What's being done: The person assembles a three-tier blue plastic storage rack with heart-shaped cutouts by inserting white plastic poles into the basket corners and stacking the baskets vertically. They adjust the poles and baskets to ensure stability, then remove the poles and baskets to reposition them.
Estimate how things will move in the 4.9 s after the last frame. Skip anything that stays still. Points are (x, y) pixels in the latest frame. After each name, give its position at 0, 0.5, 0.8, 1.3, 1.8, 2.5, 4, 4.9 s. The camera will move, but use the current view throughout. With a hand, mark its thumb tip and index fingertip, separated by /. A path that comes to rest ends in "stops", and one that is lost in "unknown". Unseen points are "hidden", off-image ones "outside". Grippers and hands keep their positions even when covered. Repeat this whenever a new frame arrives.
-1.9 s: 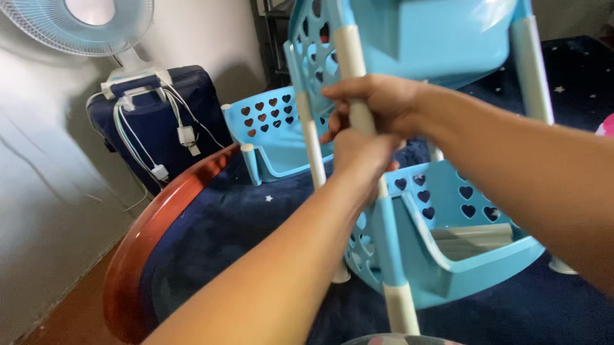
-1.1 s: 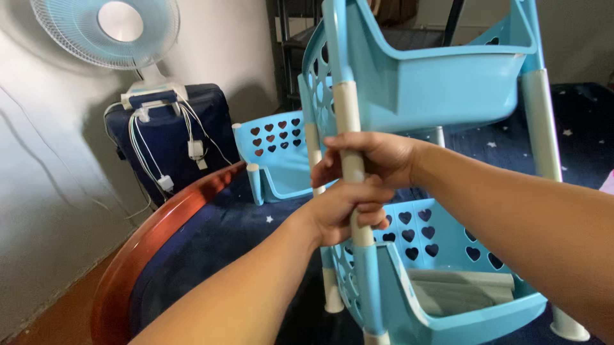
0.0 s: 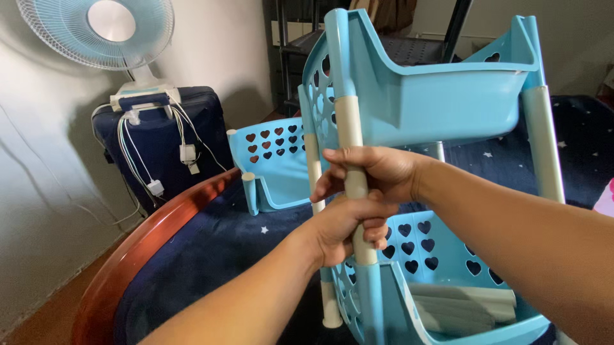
two-tier blue plastic rack: (427, 192) (431, 187) (426, 186) (426, 187) (422, 185) (417, 178) (414, 168) (418, 175)
left hand: (398, 205)/(373, 205) (397, 198)/(364, 179) (390, 194)/(379, 187) (391, 206)/(370, 208) (389, 215)/(377, 206) (364, 9)/(348, 13) outside/(354, 19) (374, 3)/(357, 24)
right hand: (330, 150)/(337, 174) (325, 152)/(340, 165) (324, 156)/(333, 167) (333, 146)/(331, 176) (321, 154)/(340, 168) (323, 142)/(339, 163) (340, 133)/(330, 154) (334, 124)/(335, 150)

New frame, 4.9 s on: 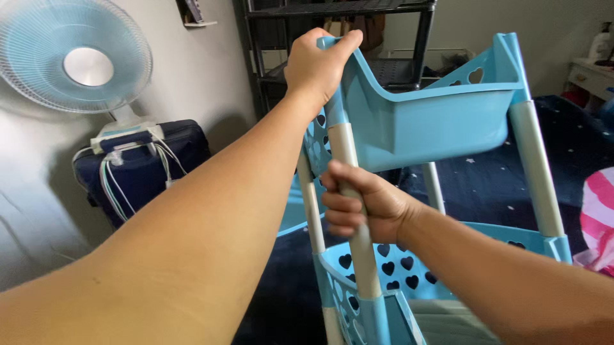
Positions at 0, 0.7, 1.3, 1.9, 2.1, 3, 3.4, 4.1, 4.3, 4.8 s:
two-tier blue plastic rack: (422, 206) (419, 208) (420, 199) (425, 198) (437, 197) (435, 205) (441, 212) (450, 211) (438, 208) (441, 211)
left hand: (357, 37)/(342, 57) (358, 37)/(343, 59) (372, 28)/(354, 47) (379, 28)/(360, 45) (389, 31)/(354, 19) (546, 18)/(490, 22) outside/(577, 116) outside/(566, 124) outside/(565, 126) outside/(564, 131)
right hand: (329, 162)/(333, 188) (321, 193)/(333, 215) (324, 184)/(330, 203) (321, 187)/(329, 191) (315, 173)/(325, 181) (588, 209)/(587, 231) (565, 205)/(589, 221) (567, 234)/(599, 256) (551, 231)/(582, 251) (580, 213)/(597, 241)

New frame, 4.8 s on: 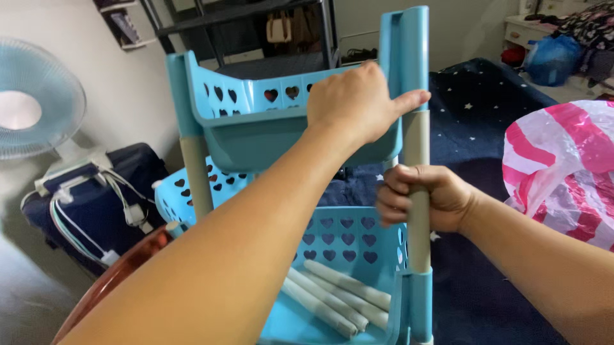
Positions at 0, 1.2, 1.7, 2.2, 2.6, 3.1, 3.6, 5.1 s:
two-tier blue plastic rack: (307, 187) (306, 182) (298, 180) (283, 192) stops
blue basket with white corner caps: (192, 196) (192, 196) (192, 196) (192, 196) (192, 196) (182, 194) (88, 150) (299, 17)
left hand: (430, 100)/(372, 102) (179, 86)/(131, 65) (209, 144)/(177, 130) (194, 140)/(196, 132) (189, 237)/(177, 213) (145, 212)/(140, 212) outside outside
right hand: (391, 169)/(406, 189) (397, 170)/(408, 182) (398, 194)/(399, 194) (239, 161)/(247, 129) (228, 190)/(234, 148) (283, 211)/(294, 177) (480, 112)/(471, 77) (409, 30)/(434, 10)

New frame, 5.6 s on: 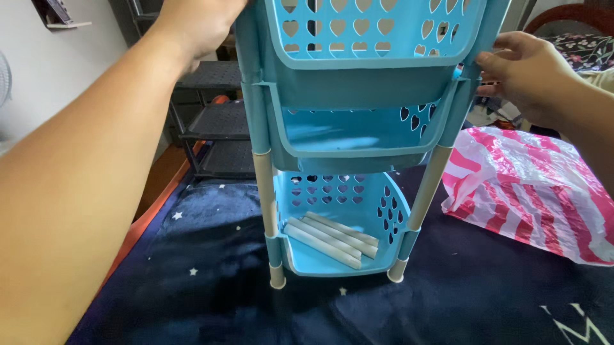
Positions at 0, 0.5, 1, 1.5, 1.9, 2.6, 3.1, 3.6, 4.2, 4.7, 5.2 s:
blue basket with white corner caps: (369, 43) (361, 52) (363, 55) (374, 48) (361, 47) (358, 37) (355, 43) (351, 46) (355, 45) (359, 52) (367, 43)
left hand: outside/(241, 2) (229, 51)/(267, 61) (267, 59)/(252, 62) (258, 68)/(254, 72) (255, 82)/(244, 79) (247, 53)/(235, 57) (254, 74)/(231, 51) (246, 73)/(229, 51) (246, 70)/(227, 42) (248, 86)/(231, 50) (244, 56)/(226, 25)
right hand: (482, 58)/(485, 46) (508, 29)/(473, 55) (484, 47)/(469, 53) (484, 56)/(475, 61) (460, 77)/(458, 80) (457, 59)/(467, 53) (466, 34)/(448, 45) outside/(447, 10) outside/(453, 2) outside/(446, 1) outside/(441, 4)

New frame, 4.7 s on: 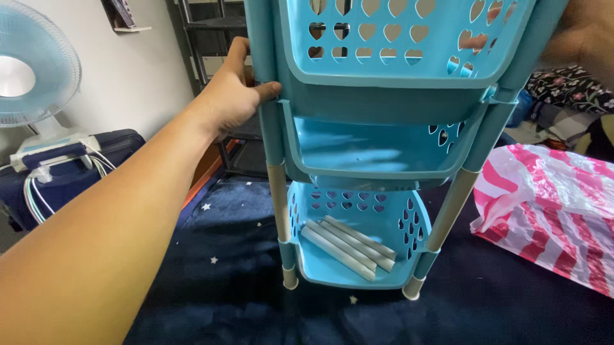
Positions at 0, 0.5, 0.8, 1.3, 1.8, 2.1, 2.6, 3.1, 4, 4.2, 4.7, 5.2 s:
blue basket with white corner caps: (393, 58) (402, 49) (404, 35) (394, 26) (148, 90) (162, 189) (201, 253) (220, 231) stops
bundle of white plastic poles: (348, 247) (348, 247) (348, 247) (348, 247) (348, 247) (348, 247) (348, 247) (348, 247) (346, 230) (351, 225) (350, 218) (347, 235)
left hand: (278, 86)/(265, 51) (277, 58)/(263, 27) (285, 71)/(264, 25) (246, 9)/(237, 1) outside/(14, 132) (103, 227)/(80, 239) (188, 286)/(174, 289) (224, 283)/(225, 292) (305, 236)/(306, 247) (340, 251)/(350, 246) (374, 229)/(378, 243) (361, 232)/(365, 242)
right hand: outside/(493, 7) outside/(487, 10) outside/(485, 8) outside/(474, 8) (475, 1)/(443, 12) (420, 160)/(403, 182) (402, 233)/(403, 242) (369, 273)/(376, 231) (368, 270)/(370, 241) (361, 266)/(371, 248) (354, 251)/(358, 248) (383, 226)/(375, 230)

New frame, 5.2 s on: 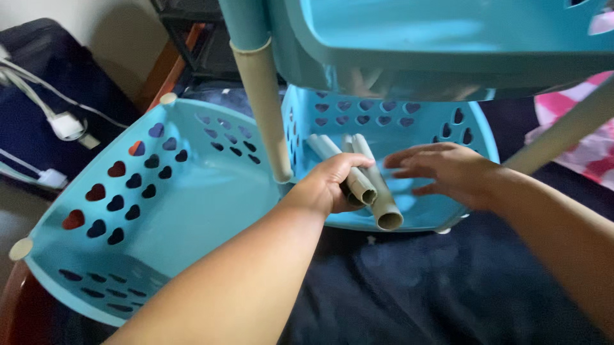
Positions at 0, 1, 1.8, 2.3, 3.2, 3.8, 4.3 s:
two-tier blue plastic rack: (403, 91) (403, 91) (403, 91) (403, 91) (403, 91) (543, 121) hidden
bundle of white plastic poles: (357, 180) (363, 217) hidden outside (558, 13) stops
single white plastic pole: hidden (406, 193) outside hidden outside hidden hidden
left hand: (370, 160)/(372, 169) (371, 181)/(373, 184) unknown
right hand: (406, 156)/(391, 159) (420, 198)/(407, 202) outside unknown

